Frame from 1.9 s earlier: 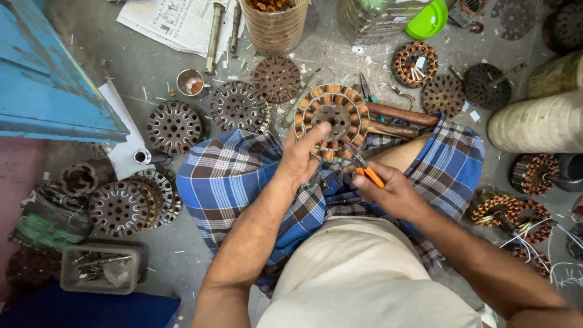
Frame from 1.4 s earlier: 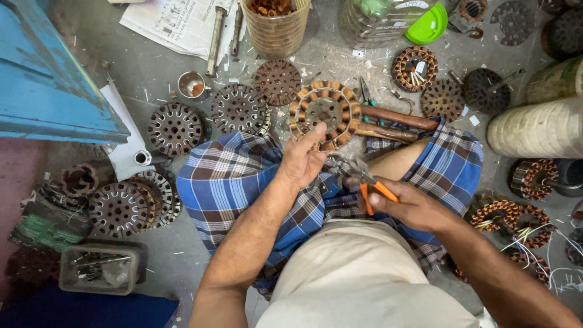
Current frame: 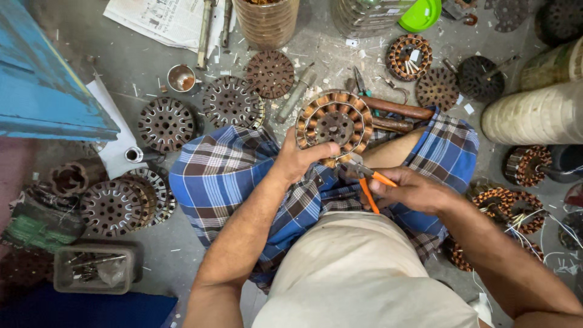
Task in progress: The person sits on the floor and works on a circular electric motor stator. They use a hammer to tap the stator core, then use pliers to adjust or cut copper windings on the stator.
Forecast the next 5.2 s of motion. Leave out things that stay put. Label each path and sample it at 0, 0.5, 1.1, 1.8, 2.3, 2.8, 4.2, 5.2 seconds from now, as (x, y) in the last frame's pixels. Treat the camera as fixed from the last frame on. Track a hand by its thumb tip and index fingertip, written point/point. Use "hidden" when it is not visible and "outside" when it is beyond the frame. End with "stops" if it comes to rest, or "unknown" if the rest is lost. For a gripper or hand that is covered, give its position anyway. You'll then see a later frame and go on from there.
round stator with copper windings: (334, 127) (333, 127) (323, 119) (324, 122) (338, 141) (334, 138) (316, 110) (332, 126)
orange-handled pliers: (366, 175) (365, 179) (361, 180) (379, 171) (382, 183) (370, 181) (371, 168) (367, 178)
left hand: (333, 148)/(334, 124) (330, 148)/(334, 126) (323, 137)/(326, 116) (322, 138)/(324, 115) (331, 152)/(326, 131) (328, 142)/(333, 127) (312, 123)/(320, 109) (330, 141)/(330, 126)
right hand: (372, 185)/(357, 190) (362, 194)/(355, 201) (362, 186)/(372, 165) (384, 179)/(369, 181) (389, 192)/(381, 196) (370, 193)/(357, 194) (364, 187)/(360, 174) (367, 187)/(359, 191)

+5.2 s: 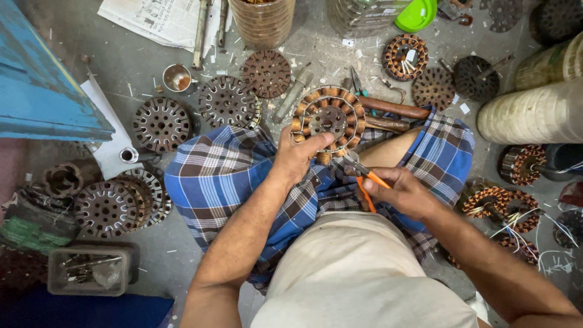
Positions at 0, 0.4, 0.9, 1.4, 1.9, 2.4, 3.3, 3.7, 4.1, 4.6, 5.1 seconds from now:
round stator with copper windings: (329, 122) (329, 120) (328, 122) (322, 116) (328, 120) (338, 124) (324, 119) (330, 124) (338, 131) stops
orange-handled pliers: (364, 175) (360, 171) (359, 174) (357, 167) (367, 179) (367, 171) (367, 178) (369, 178) (373, 184) (369, 183) (365, 182)
right hand: (364, 183)/(357, 187) (366, 179)/(352, 179) (353, 194)/(341, 189) (343, 185)/(348, 166) (368, 195)/(359, 193) (367, 184)/(355, 179) (374, 190)/(360, 197) (377, 188)/(362, 197) (375, 195)/(365, 202) (370, 193)/(363, 201) (361, 193)/(356, 202)

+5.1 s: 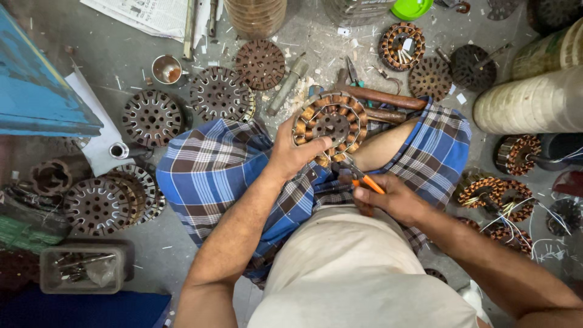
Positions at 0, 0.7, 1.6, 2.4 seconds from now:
round stator with copper windings: (330, 127) (321, 116) (317, 115) (328, 124)
orange-handled pliers: (361, 178) (359, 167) (371, 166) (367, 178)
left hand: (327, 141)/(325, 115) (313, 127)/(318, 108) (314, 130)/(317, 116) (322, 142)/(322, 125)
right hand: (357, 189)/(352, 197) (351, 174)/(366, 158) (371, 185)/(362, 182) (364, 192)/(353, 190)

